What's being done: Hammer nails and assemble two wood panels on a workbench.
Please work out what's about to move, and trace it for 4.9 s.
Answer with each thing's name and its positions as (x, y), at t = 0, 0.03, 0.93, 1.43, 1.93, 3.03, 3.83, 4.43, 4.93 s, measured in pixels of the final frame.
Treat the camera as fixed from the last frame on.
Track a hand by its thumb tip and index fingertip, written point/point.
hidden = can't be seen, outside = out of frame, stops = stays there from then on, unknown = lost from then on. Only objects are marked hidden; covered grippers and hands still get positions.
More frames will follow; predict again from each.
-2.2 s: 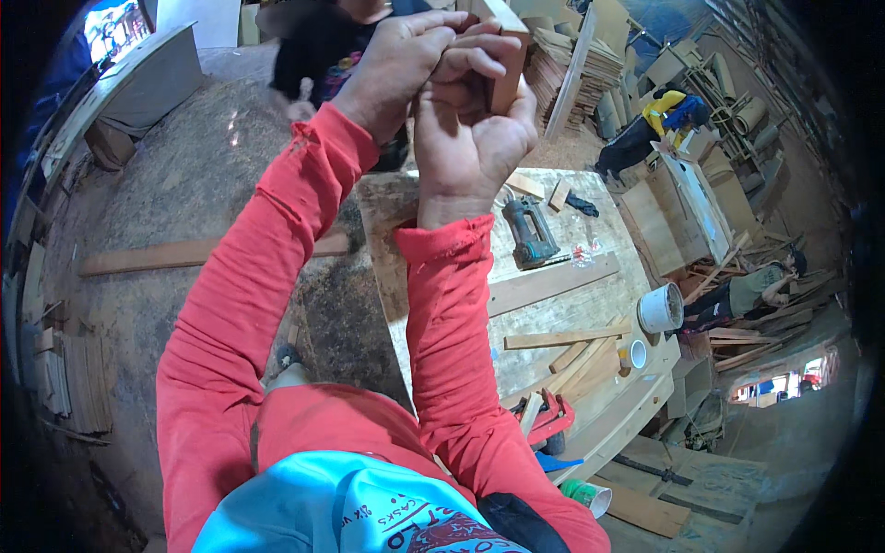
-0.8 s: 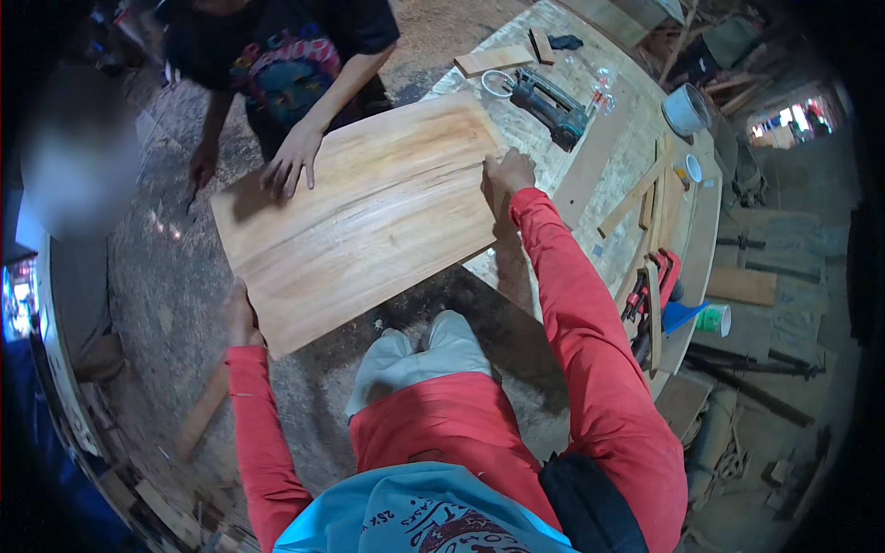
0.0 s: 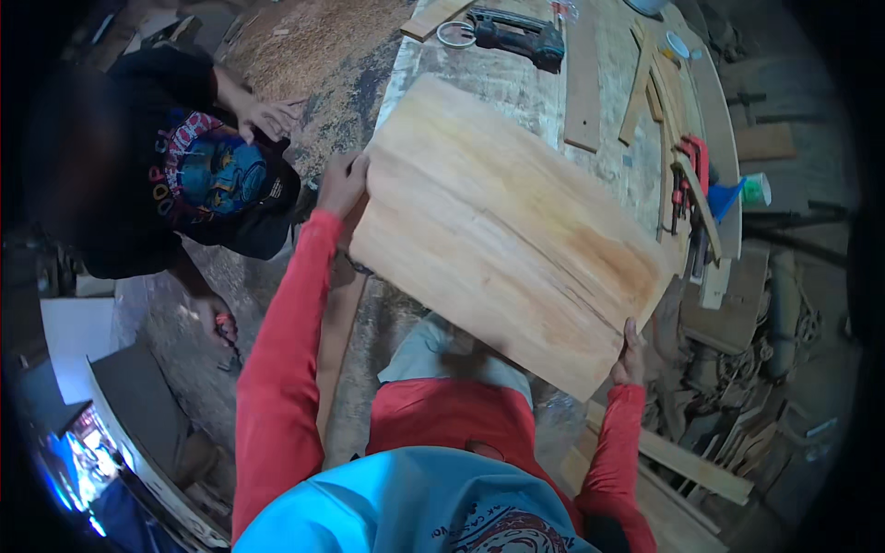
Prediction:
left hand: (358, 165)/(358, 168) (369, 151)/(368, 155) (445, 227)/(451, 205) (453, 327)/(464, 313) (442, 329)/(452, 314) (423, 330)/(431, 316) (412, 335)/(421, 322) (416, 324)/(420, 312) (410, 324)/(413, 314)
right hand: (634, 315)/(625, 306) (625, 324)/(617, 314) (571, 334)/(567, 322) (569, 326)/(566, 318) stops

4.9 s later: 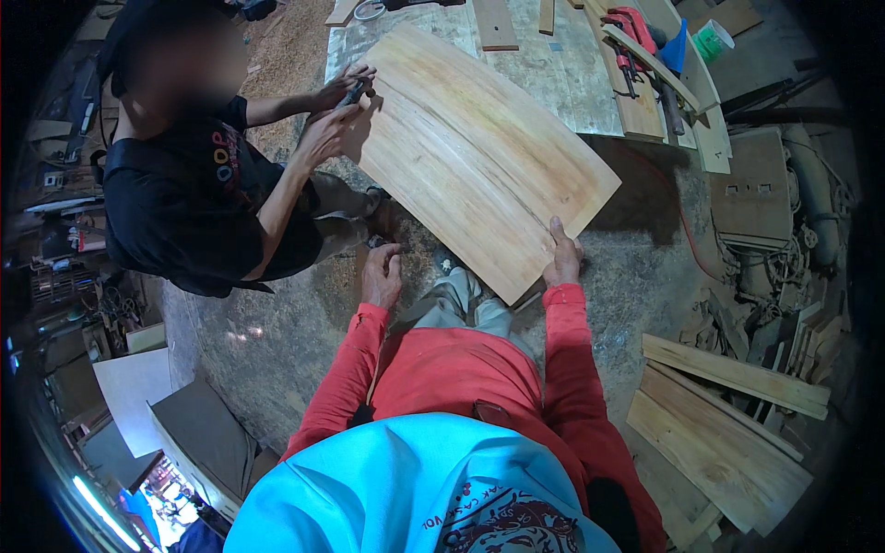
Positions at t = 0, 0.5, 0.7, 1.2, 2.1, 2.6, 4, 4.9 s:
left hand: (394, 256)/(396, 247) (390, 258)/(392, 249) (390, 258)/(392, 249) (395, 250)/(398, 242) (392, 254)/(396, 246) (391, 253)/(394, 244) (388, 254)/(392, 246) (400, 277)/(404, 268)

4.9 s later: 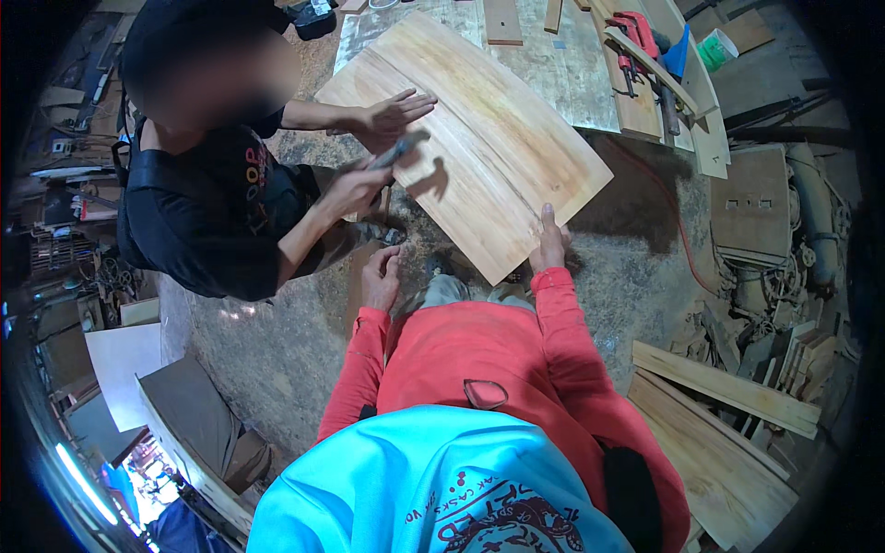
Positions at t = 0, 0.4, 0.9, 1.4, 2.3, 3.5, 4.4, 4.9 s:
wide light wooden panel: (469, 135) (473, 140) (460, 123) (448, 109) (450, 96) (430, 84) (412, 87) (403, 91)
left hand: (393, 256)/(397, 248) (406, 248)/(412, 242) (456, 245)/(456, 250) (460, 220)/(461, 229) (477, 200)/(477, 208) (451, 218)/(453, 210) (450, 224)/(451, 215) (439, 206)/(442, 208)
right hand: (546, 205)/(548, 210) (555, 210)/(546, 212) (533, 194)/(518, 193) (519, 168)/(513, 180) (500, 187)/(496, 193) (525, 108)/(483, 80) (520, 113)/(476, 85) (514, 109)/(467, 86)

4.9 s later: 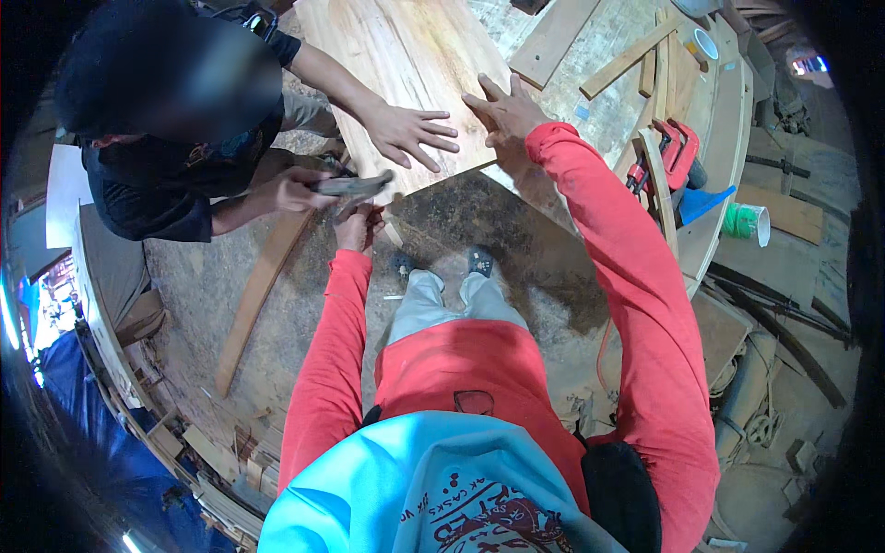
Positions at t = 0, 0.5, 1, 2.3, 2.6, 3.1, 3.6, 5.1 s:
left hand: (369, 197)/(371, 199) (363, 185)/(367, 185) (359, 190)/(363, 184) (354, 190)/(362, 184) (355, 189)/(363, 184) (352, 191)/(361, 184) (353, 192)/(363, 185) (340, 165)/(333, 166)
right hand: (497, 143)/(464, 96) (495, 133)/(463, 83) (492, 134)/(460, 83) (489, 136)/(458, 84) (492, 131)/(458, 83) (489, 133)/(458, 83) (492, 134)/(460, 85) (503, 186)/(475, 132)

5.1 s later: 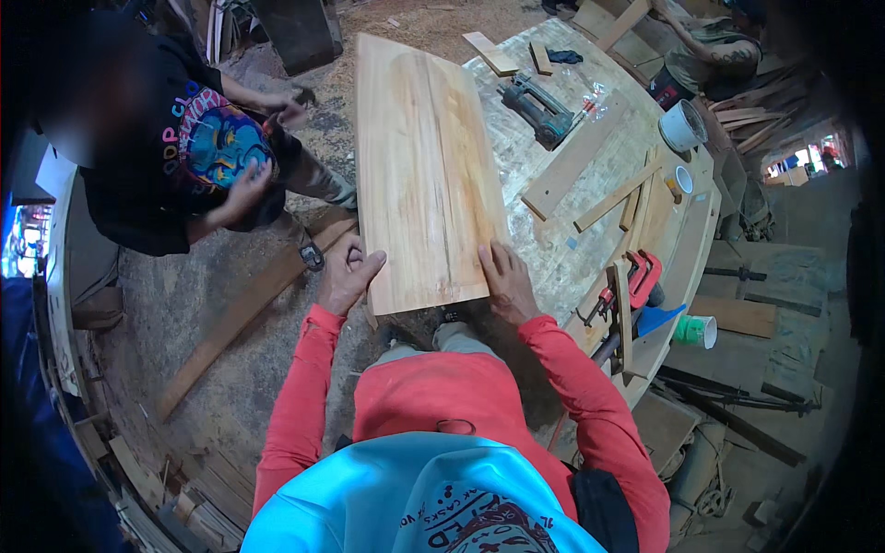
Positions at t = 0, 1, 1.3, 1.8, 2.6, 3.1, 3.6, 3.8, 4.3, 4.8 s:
wide light wooden panel: (429, 173) (467, 172) (483, 53) (547, 7) (549, 11) (564, 22) (557, 8) (557, 7) outside (532, 5)
left hand: (380, 254)/(371, 252) (471, 38)/(445, 31) outside (532, 111)/(511, 46) (539, 119)/(511, 1) (547, 122)/(521, 8) (540, 108)/outside (539, 104)/outside (539, 101)/outside (540, 104)/(487, 1)
right hand: (496, 295)/(485, 248) (463, 310)/(490, 259) (453, 240)/(483, 168) (482, 179)/(464, 147) (493, 176)/(486, 169) (480, 172)/(480, 164) (482, 163)/(471, 145) (487, 159)/(471, 145) (493, 151)/(474, 133) (492, 161)/(482, 135)

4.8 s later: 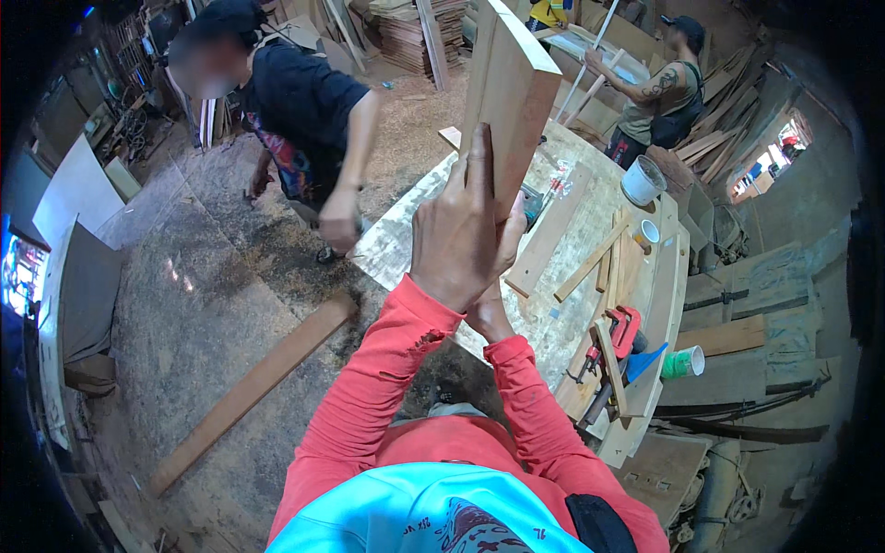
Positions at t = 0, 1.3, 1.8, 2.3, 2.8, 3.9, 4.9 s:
wide light wooden panel: (503, 118) (336, 203) (327, 263) (475, 215) (526, 172) (482, 155) (491, 172)
left hand: (516, 209)/(472, 128) (260, 144)/(270, 129) (199, 272)/(207, 243) (328, 296)/(328, 276) (488, 333)/(457, 269) (456, 320)/(438, 270) unknown
right hand: (479, 254)/(468, 231) (465, 332)/(452, 337) (497, 312)/(487, 300) (632, 201)/(629, 181) (594, 156)/(589, 132) (499, 170)/(532, 102) (583, 159)/(598, 93)

